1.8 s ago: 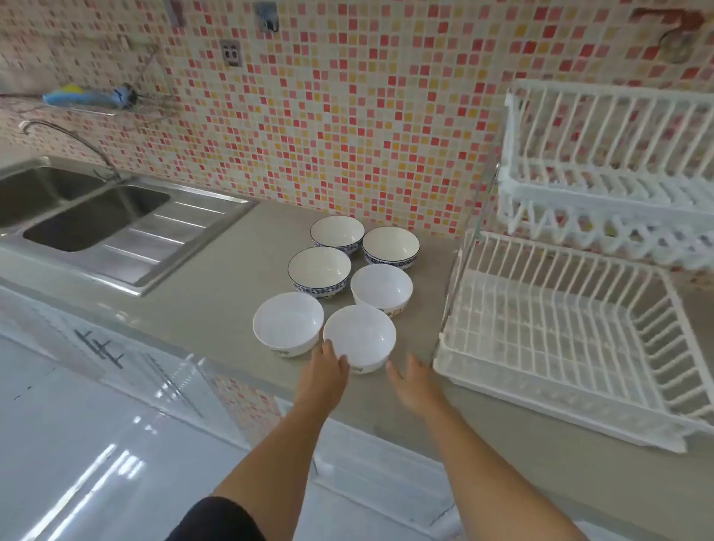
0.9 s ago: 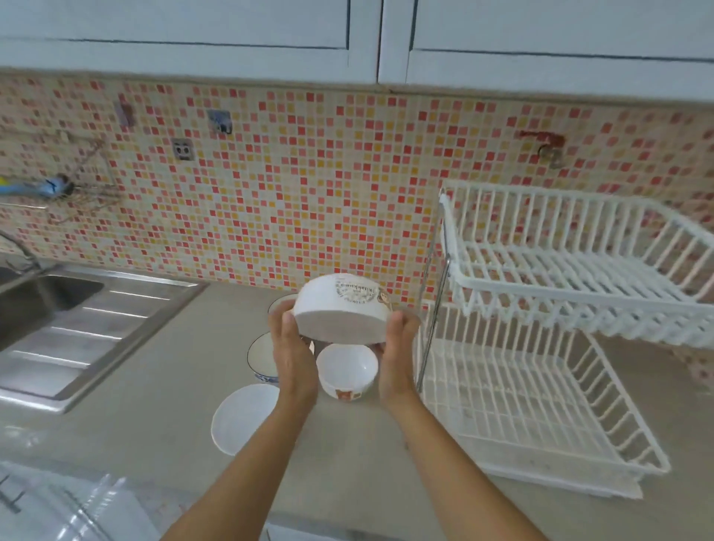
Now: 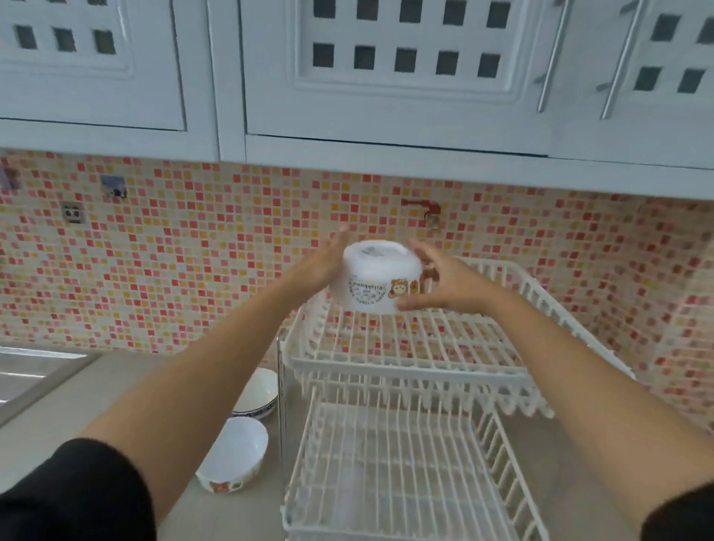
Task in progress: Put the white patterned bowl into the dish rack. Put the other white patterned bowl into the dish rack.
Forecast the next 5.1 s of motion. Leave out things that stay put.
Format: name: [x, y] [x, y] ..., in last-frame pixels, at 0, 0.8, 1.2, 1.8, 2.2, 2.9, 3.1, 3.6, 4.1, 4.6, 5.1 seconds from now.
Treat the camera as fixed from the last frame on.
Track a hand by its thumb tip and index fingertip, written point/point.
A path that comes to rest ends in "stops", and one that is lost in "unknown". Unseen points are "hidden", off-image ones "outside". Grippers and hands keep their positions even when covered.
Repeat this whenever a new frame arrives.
white bowl with bear print and lettering: [377, 277] [376, 312] [366, 330] stops
white bowl with bear print and lettering: [84, 539] [84, 539] [84, 539] [84, 539] [73, 522] [275, 202] [354, 241] [378, 301] stops
left hand: [361, 218]/[357, 250] [373, 265]/[351, 266] [206, 242]/[195, 248] [32, 540]/[12, 536] outside/[11, 506] [209, 159]/[252, 192] [318, 197]/[334, 227] [374, 273]/[361, 294] [333, 228]/[319, 227] [172, 294]/[170, 308] [187, 475]/[183, 469]
right hand: [392, 306]/[404, 239] [390, 335]/[396, 270] [260, 264]/[266, 228] [103, 520]/[153, 484] [109, 534]/[129, 491] [299, 235]/[339, 190] [372, 275]/[400, 211] [397, 326]/[400, 262] [370, 290]/[372, 225] [206, 286]/[235, 251] [243, 455]/[279, 443]

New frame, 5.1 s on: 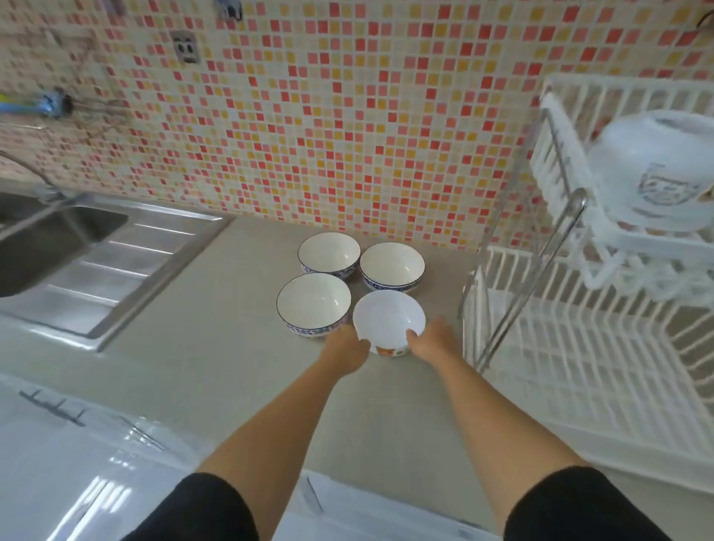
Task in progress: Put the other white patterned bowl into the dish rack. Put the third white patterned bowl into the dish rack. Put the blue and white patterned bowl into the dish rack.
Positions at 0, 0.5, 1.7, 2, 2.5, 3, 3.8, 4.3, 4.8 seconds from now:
white bowl with orange and green cartoon print: [388, 322] [395, 318] outside [675, 175] [675, 173] [664, 173] stops
blue and white rose-patterned bowl: [314, 303] [314, 303] [314, 303] [314, 303] [314, 303] [314, 303] [313, 302] [316, 268] outside
left hand: [361, 340]/[350, 332] [361, 304]/[355, 306] outside outside outside outside/[484, 4] [285, 304]/[274, 297] [277, 288]/[278, 257] outside
right hand: [408, 328]/[438, 321] [410, 350]/[431, 314] outside outside outside outside [332, 313]/[359, 304] [345, 298]/[349, 284] outside/[548, 4]

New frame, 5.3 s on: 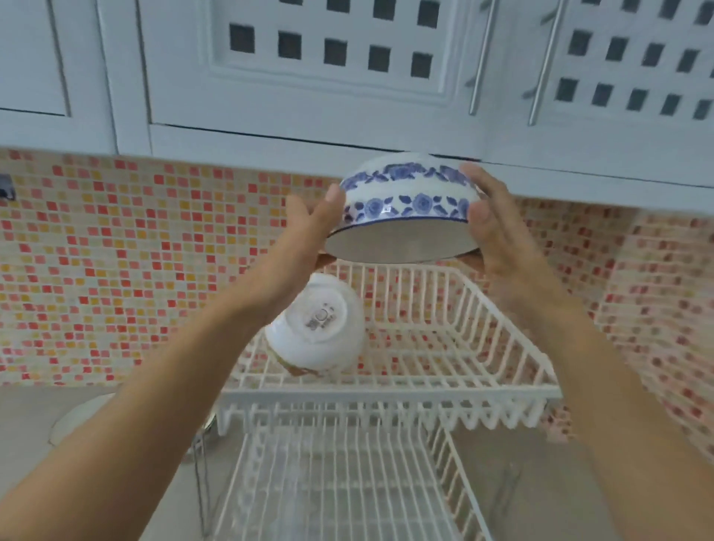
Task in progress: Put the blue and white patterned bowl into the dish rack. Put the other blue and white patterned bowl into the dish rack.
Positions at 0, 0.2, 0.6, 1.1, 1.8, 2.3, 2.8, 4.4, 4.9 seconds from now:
blue and white rose-patterned bowl: [404, 207] [473, 231] [453, 303] [434, 329] [421, 340] stops
blue and white bowl with geometric flower band: [187, 427] [187, 427] [187, 427] [187, 427] [187, 427] [187, 427] [187, 427] [109, 447] [183, 353]
left hand: [354, 192]/[346, 200] [434, 265]/[397, 217] [425, 338]/[428, 265] [417, 359]/[405, 293] [377, 268]/[381, 248] [167, 251]/[177, 240] [86, 374]/[74, 397] [39, 425]/[57, 433] unknown
right hand: [478, 204]/[457, 161] [513, 251]/[480, 194] [466, 348]/[435, 262] [461, 366]/[425, 303] [443, 284]/[413, 252] [230, 246]/[243, 237] [161, 357]/[183, 351] [119, 459]/[145, 425] unknown

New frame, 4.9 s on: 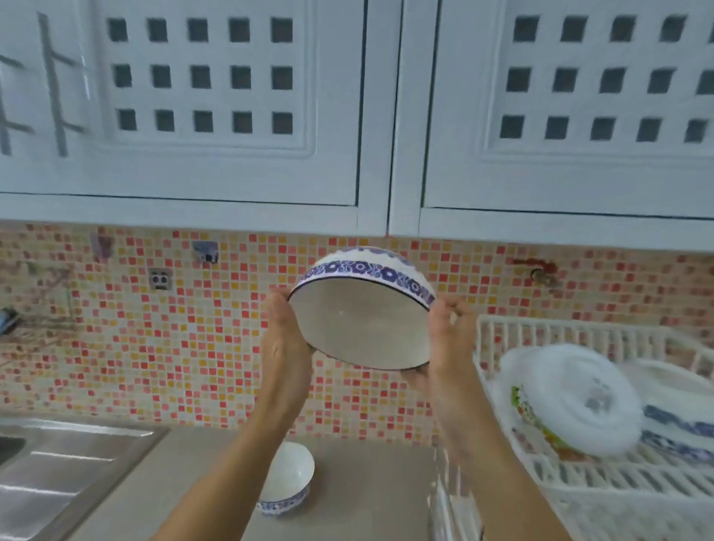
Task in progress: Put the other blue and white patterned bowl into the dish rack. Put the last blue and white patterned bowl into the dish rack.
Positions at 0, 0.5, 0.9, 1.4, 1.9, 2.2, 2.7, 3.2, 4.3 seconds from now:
blue and white bowl with geometric flower band: [451, 422] [676, 274] outside outside [689, 391] [695, 394] [690, 398] stops
blue and white rose-patterned bowl: [283, 477] [283, 477] [283, 477] [283, 477] [283, 477] [283, 477] [283, 477] [283, 477] [284, 521]

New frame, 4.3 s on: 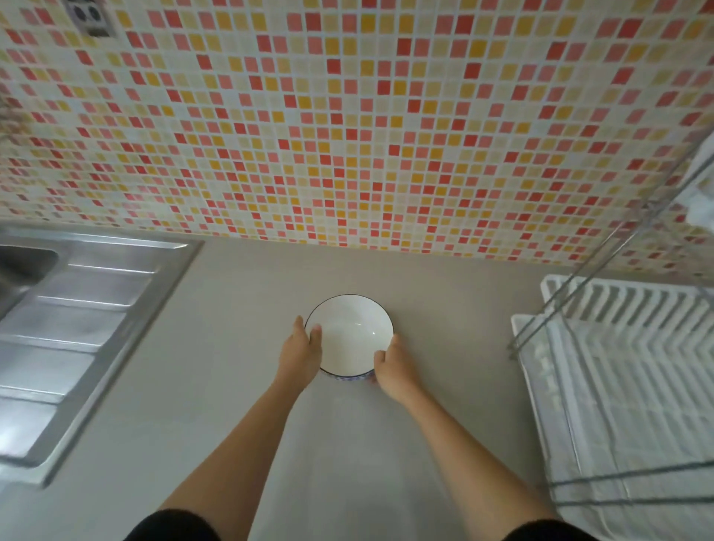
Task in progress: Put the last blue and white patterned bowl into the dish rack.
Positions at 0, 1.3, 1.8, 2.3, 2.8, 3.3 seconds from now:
blue and white rose-patterned bowl: [349, 336] hidden hidden outside outside outside

